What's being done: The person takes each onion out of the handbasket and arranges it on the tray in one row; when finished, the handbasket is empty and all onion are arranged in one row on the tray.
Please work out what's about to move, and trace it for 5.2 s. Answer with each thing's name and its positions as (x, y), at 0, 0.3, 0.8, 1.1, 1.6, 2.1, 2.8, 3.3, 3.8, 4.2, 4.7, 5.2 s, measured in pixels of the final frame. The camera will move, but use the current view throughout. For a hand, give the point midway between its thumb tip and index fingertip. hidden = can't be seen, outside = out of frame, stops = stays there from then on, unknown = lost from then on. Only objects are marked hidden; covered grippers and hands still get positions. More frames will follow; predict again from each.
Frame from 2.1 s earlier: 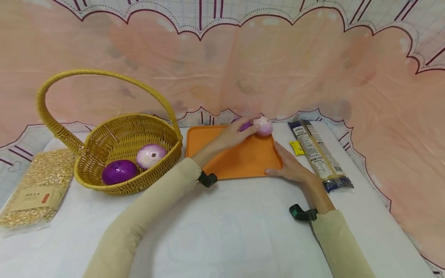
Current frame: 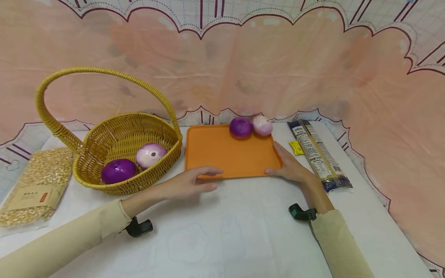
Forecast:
left hand: (216, 179) (214, 185) (206, 197) (203, 201) (197, 203) (188, 211) (177, 209) (165, 215) (153, 208) (141, 182) (129, 165) (123, 147)

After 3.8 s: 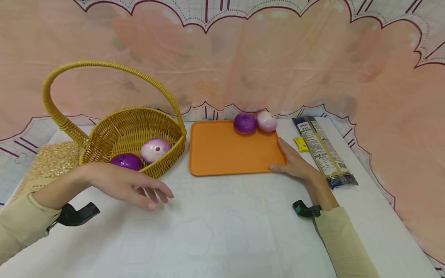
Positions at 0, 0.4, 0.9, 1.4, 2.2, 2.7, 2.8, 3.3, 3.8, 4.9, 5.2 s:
left hand: (158, 202) (145, 177) (134, 160) (127, 142) (129, 146) (131, 145) (130, 146) (134, 152) (134, 156) (132, 163) (132, 166)

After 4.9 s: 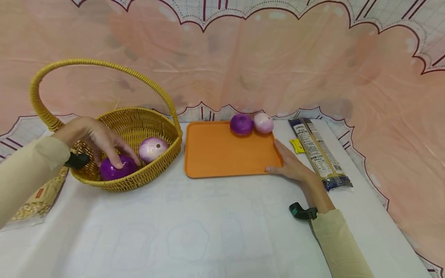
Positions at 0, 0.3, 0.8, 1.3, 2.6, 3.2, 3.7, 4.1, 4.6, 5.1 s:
dark purple onion: (118, 168) (117, 168) (117, 164) (118, 159) (133, 137) (149, 148) (165, 155) (176, 155) (192, 148) (205, 144)
left hand: (126, 165) (126, 168) (125, 166) (126, 163) (140, 135) (156, 146) (171, 155) (182, 154) (198, 145) (209, 141)

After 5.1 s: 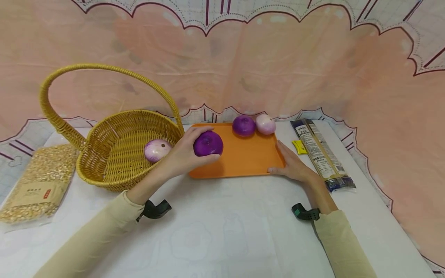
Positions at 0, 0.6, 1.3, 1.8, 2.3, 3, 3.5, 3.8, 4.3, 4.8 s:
dark purple onion: (208, 145) (213, 139) (219, 133) (220, 130) stops
left hand: (212, 142) (214, 135) (221, 130) (222, 127) (222, 123) (223, 123) (221, 119) (222, 119) (228, 136) (212, 158)

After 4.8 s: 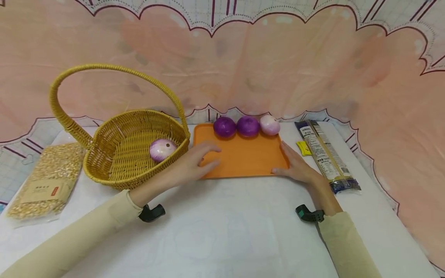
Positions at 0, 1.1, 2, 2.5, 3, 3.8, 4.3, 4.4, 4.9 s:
left hand: (216, 158) (193, 188) (162, 146) (161, 141) (164, 146) (167, 144) (167, 143) (166, 143) (164, 146)

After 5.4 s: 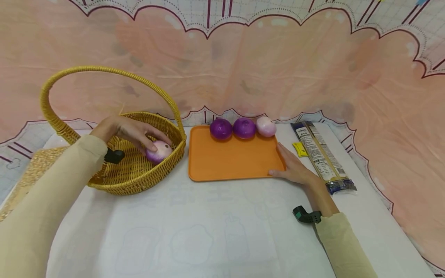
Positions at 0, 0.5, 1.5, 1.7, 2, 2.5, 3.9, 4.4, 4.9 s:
pale purple-white onion: (159, 152) (159, 153) (156, 147) (153, 146) (150, 145) (149, 143) (192, 157) (207, 147) (208, 136)
left hand: (160, 148) (162, 150) (158, 148) (154, 146) (152, 146) (149, 142) (194, 158) (208, 145) (206, 132)

